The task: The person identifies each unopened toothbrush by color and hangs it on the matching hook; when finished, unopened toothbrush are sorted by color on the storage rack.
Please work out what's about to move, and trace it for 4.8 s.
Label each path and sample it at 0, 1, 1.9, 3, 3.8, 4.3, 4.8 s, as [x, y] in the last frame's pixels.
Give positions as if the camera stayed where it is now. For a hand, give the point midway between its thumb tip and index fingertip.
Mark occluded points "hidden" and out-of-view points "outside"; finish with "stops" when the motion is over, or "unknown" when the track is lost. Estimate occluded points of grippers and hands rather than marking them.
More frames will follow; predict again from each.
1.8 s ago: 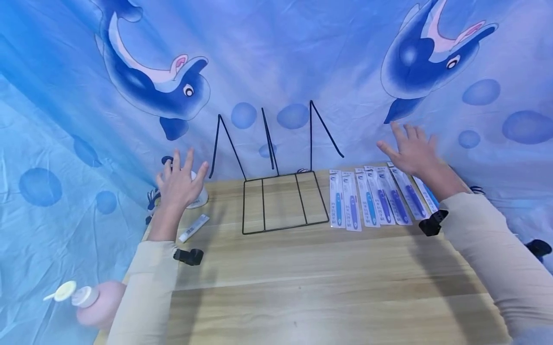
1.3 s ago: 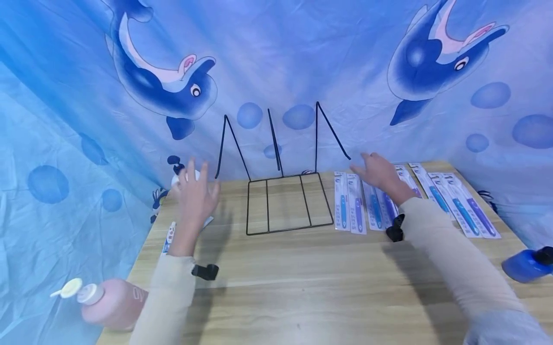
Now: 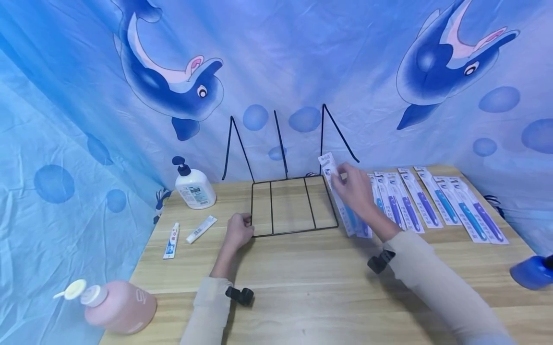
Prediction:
packaged blue toothbrush: [340, 195] [307, 195] [281, 149] [279, 142] stops
packaged purple toothbrush: [364, 224] [364, 224] [364, 224] [364, 224] [363, 205] [388, 191] [390, 201]
right hand: [331, 173] [297, 190] [275, 136] [339, 166] [357, 181] [373, 159] [376, 175]

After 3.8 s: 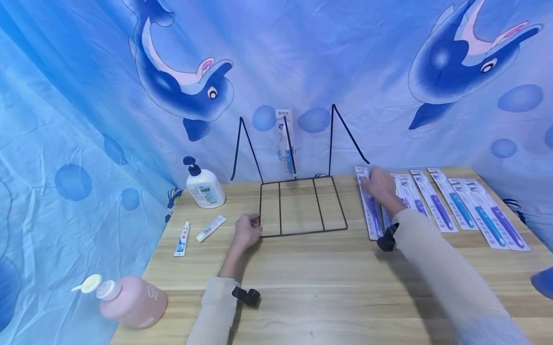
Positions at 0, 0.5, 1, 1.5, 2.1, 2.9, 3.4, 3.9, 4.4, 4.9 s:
packaged purple toothbrush: [369, 203] [392, 186] [394, 196] [367, 188] [339, 142] [335, 136] stops
packaged blue toothbrush: [388, 218] [388, 218] [388, 218] [388, 218] [388, 218] [388, 218] [388, 218] [385, 202] [390, 192] [425, 188]
right hand: [366, 182] [382, 158] [384, 174] [363, 168] [339, 131] [342, 133] [381, 174] [379, 185] [381, 166] [400, 158]

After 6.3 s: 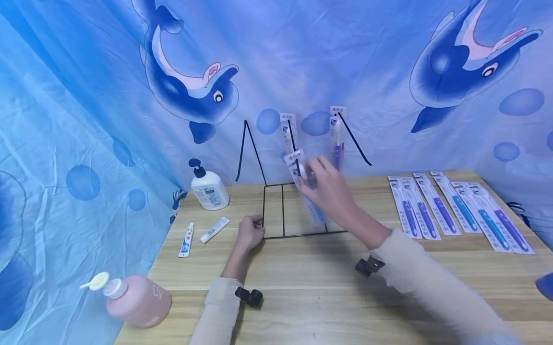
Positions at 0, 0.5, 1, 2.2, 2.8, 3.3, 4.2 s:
packaged blue toothbrush: [306, 189] [295, 156] [292, 153] stops
packaged purple toothbrush: [404, 208] [404, 208] [404, 208] [405, 207] [404, 197] [411, 173] [394, 200]
right hand: [297, 176] [287, 143] [297, 150] [399, 190] [398, 176] [405, 150] [388, 185]

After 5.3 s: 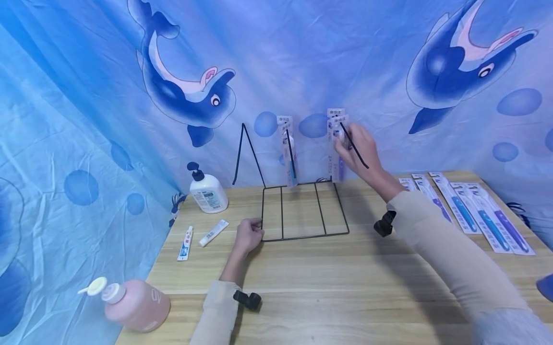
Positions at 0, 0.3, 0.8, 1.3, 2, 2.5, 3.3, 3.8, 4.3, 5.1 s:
packaged purple toothbrush: [409, 186] [409, 186] [409, 186] [416, 206] [418, 197] [411, 182] [388, 202] [368, 195] [344, 159] [340, 155]
right hand: [338, 139] [337, 137] [377, 154] [410, 192] [410, 176] [404, 161] [384, 186] [364, 179] [341, 144] [421, 169]

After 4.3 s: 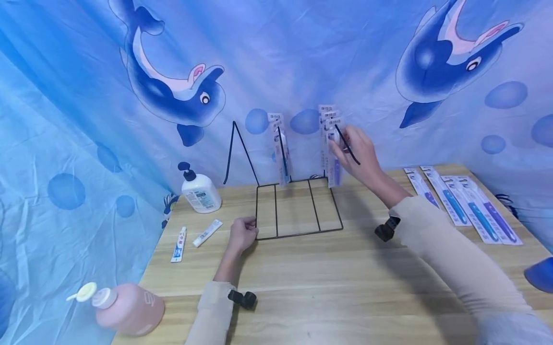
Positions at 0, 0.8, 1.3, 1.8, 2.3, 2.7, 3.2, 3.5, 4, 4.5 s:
packaged purple toothbrush: [424, 193] [424, 193] [419, 189] [422, 186] [421, 167] [411, 172] [386, 197] [370, 199] [341, 164] [334, 147]
right hand: [332, 140] [413, 164] [418, 182] [420, 174] [414, 147] [400, 153] [377, 180] [364, 182] [339, 154] [332, 137]

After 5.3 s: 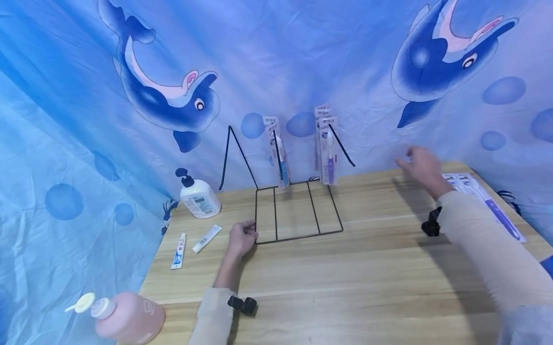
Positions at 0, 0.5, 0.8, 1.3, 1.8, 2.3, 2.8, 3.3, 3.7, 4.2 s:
packaged blue toothbrush: [438, 191] [435, 188] [432, 190] [434, 175] [393, 164] [325, 194] [301, 210] [283, 175] [281, 160] [279, 156]
right hand: [399, 158] [431, 179] [429, 178] [429, 153] [388, 140] [316, 178] [288, 197] [275, 164] [271, 147] [272, 146]

